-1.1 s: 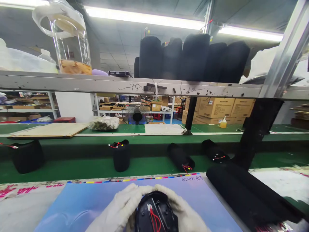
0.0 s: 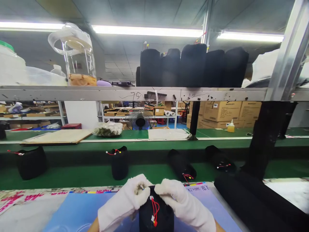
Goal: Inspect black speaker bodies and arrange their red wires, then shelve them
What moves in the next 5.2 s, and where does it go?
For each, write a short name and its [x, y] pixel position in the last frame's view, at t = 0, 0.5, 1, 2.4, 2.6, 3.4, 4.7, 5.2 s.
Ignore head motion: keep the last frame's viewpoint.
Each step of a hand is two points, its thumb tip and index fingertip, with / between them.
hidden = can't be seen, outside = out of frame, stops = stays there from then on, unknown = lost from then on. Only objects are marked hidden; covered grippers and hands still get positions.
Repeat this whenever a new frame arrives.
black speaker body with red wires: [156, 211] [154, 216] [156, 216] [154, 223] [155, 218] [156, 222] [158, 227] [157, 227]
left hand: [152, 189]/[148, 194] [148, 188]/[151, 200] [151, 196]/[154, 192] unknown
right hand: [161, 196]/[155, 202] [169, 191]/[162, 189] [163, 192]/[169, 194] outside/[167, 228] outside/[166, 230] [167, 213]/[154, 201] [157, 220]/[155, 221] [157, 213]/[151, 213]

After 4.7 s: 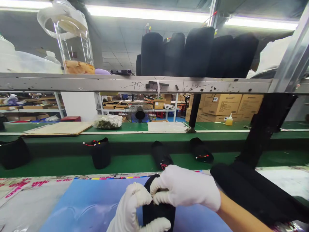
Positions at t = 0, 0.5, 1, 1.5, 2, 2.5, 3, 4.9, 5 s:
black speaker body with red wires: [159, 208] [157, 209] [156, 205] [157, 198] [155, 200] [127, 203] [107, 153] [112, 156] [112, 156]
black speaker body with red wires: [162, 155] [162, 155] [162, 155] [162, 155] [162, 155] [162, 155] hidden [150, 191] [152, 191]
left hand: [161, 216]/[150, 204] [160, 216]/[150, 202] [159, 212]/[150, 201] [165, 209]/[154, 220] [155, 218]/[151, 180] [103, 167]/[102, 157] [84, 166]/[89, 158] [144, 206]/[153, 189] [145, 206]/[152, 188]
right hand: [158, 202]/[156, 203] [158, 196]/[153, 196] [152, 188]/[158, 190] [174, 186]/[170, 177] [171, 214]/[165, 199] [137, 214]/[151, 160] [129, 157]/[139, 139] [209, 163]/[211, 155] [202, 156]/[203, 150]

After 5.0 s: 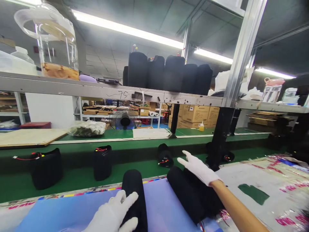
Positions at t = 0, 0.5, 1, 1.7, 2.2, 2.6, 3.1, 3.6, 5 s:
black speaker body with red wires: [135, 198] [144, 197] [148, 200] [133, 196] [143, 207] [141, 207] [142, 208] stops
black speaker body with red wires: [165, 156] [166, 153] [220, 184] [220, 181] stops
left hand: [128, 215]/[136, 195] [135, 212]/[143, 197] [142, 214]/[150, 199] [123, 183]/[120, 170] unknown
right hand: [180, 158]/[181, 153] [167, 145]/[168, 145] [222, 174]/[225, 175] [136, 211]/[146, 167] [144, 218]/[141, 191] [143, 210]/[139, 197] [148, 207]/[143, 193] [153, 202]/[146, 189] [155, 198]/[141, 190]

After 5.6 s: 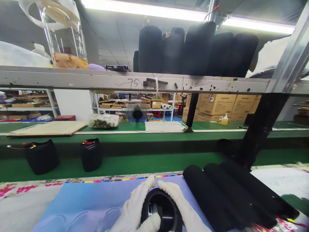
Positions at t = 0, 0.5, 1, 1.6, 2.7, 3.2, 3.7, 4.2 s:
black speaker body with red wires: [162, 211] [159, 214] [159, 206] [151, 225] [153, 221] [152, 222] [153, 223] [152, 227]
left hand: [158, 214]/[152, 177] [144, 178]/[155, 182] [150, 198]/[145, 173] [140, 194]/[145, 193] [137, 199]/[146, 198] [143, 204]/[143, 202] [135, 207]/[141, 205] [138, 209]/[146, 206]
right hand: [166, 206]/[158, 185] [164, 199]/[152, 184] [174, 221]/[177, 179] [162, 198]/[150, 205] [159, 199]/[159, 199] [162, 206]/[153, 210] [164, 190]/[157, 190] [158, 197]/[164, 199]

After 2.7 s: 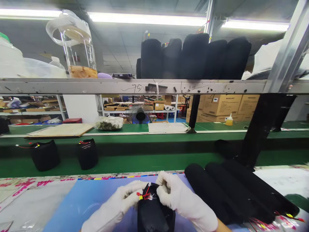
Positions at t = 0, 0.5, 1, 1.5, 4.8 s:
left hand: [142, 190]/[150, 191] [147, 195]/[147, 193] [139, 197]/[145, 195] [143, 198]/[149, 196] outside/[148, 227]
right hand: [161, 192]/[161, 191] [164, 197]/[156, 200] [165, 181]/[159, 182] [160, 189]/[165, 191] outside/[160, 231]

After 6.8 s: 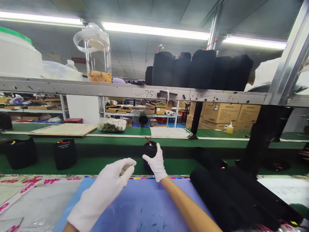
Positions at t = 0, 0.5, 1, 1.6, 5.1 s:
black speaker body with red wires: [215, 199] [214, 200] [174, 198] [179, 199] [178, 215]
left hand: [135, 167]/[138, 165] [146, 174]/[148, 176] [175, 212]/[160, 172] [169, 217]/[164, 181] unknown
right hand: [145, 153]/[158, 143] [198, 189]/[198, 164] [173, 216]/[168, 180] [178, 201]/[172, 188] [172, 198]/[173, 195]

